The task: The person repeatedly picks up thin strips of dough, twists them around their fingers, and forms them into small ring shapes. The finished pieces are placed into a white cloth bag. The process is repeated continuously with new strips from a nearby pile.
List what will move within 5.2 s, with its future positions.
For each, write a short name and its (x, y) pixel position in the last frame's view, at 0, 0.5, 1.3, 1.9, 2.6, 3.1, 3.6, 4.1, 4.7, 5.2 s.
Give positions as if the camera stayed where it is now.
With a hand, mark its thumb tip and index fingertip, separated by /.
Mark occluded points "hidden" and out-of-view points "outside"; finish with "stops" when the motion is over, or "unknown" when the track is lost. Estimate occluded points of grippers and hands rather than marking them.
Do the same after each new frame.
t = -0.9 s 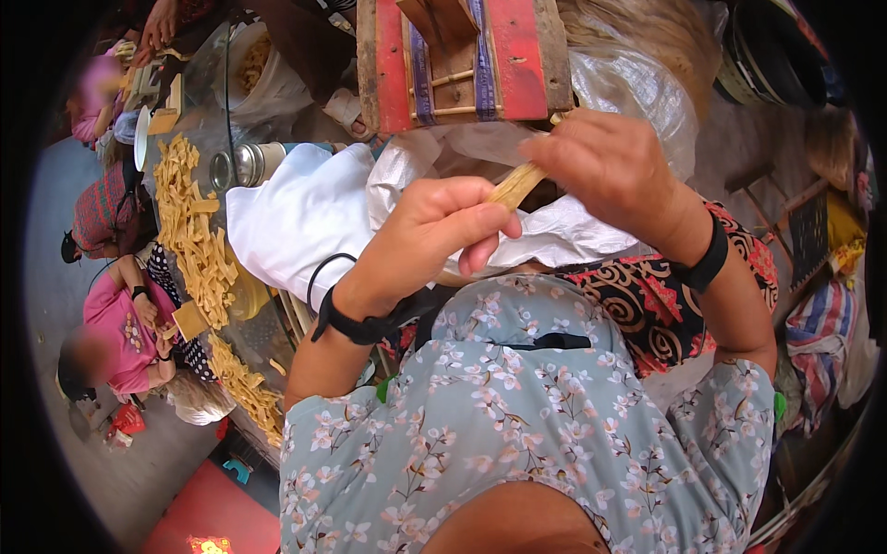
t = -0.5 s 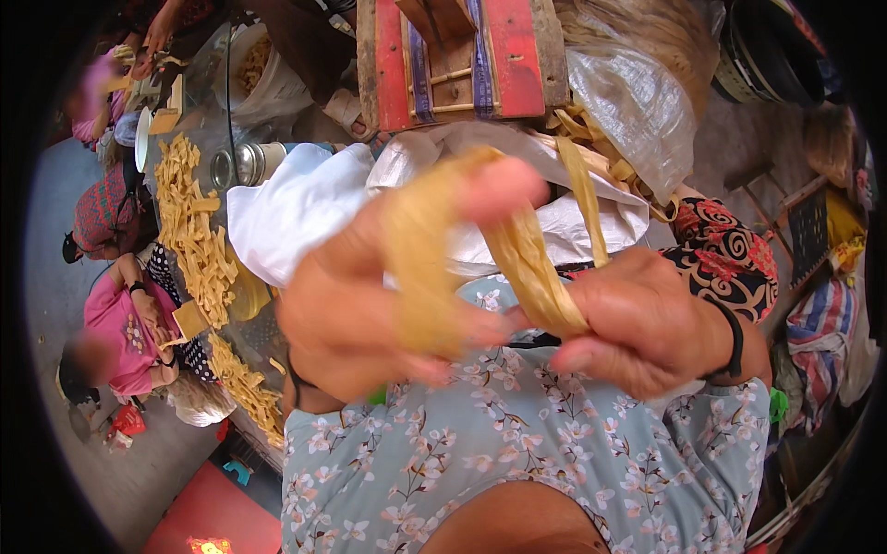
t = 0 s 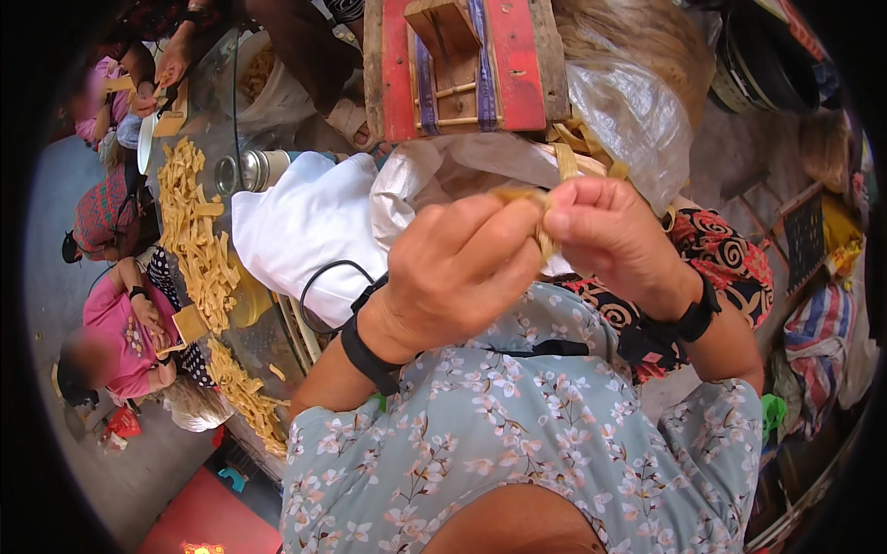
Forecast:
long pale yellow dough strip: (534, 212) (523, 202) (511, 206) (504, 155) (498, 175) (543, 461) (515, 214) (513, 201) (526, 199) (511, 201)
left hand: (519, 261)/(528, 242) (489, 234)/(486, 221) (437, 196)/(432, 167) (454, 172)/(454, 154) (483, 181)/(475, 146) (352, 428)/(398, 424) (496, 273)/(504, 262) (484, 217)/(493, 197) (510, 220)/(498, 209) (432, 192)/(427, 186)
right hand: (549, 211)/(546, 226) (534, 206)/(520, 181) (553, 222)/(558, 212) (557, 166)/(562, 157) (530, 183)/(536, 169) (617, 319)/(610, 289) (526, 253)/(507, 271) (549, 187)/(534, 202) (523, 205)/(497, 160) (556, 209)/(559, 196)

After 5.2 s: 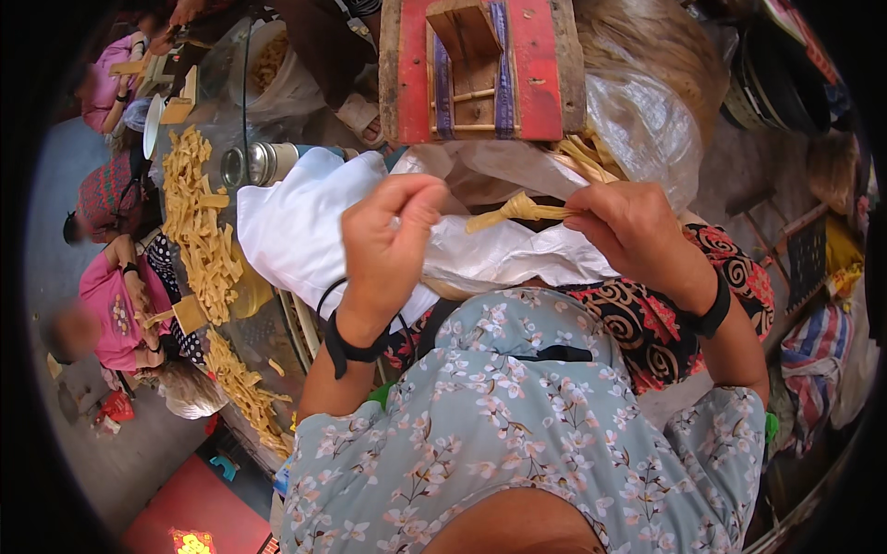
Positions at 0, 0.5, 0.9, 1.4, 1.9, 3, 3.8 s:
long pale yellow dough strip: (524, 211) (508, 213) (523, 219) (538, 243) (518, 65) (684, 274) (604, 213)
left hand: (446, 198)/(440, 190) (491, 220)/(496, 190) (488, 233)/(490, 204) (485, 243)/(495, 215) (441, 104)/(436, 96) (546, 367)/(556, 358) (366, 242)/(369, 241)
right hand: (569, 221)/(572, 208) (557, 255)/(549, 239) (563, 259)/(561, 252) (576, 245)/(579, 243) (563, 80)/(554, 67) (762, 226)/(752, 187) (633, 199)/(626, 191)

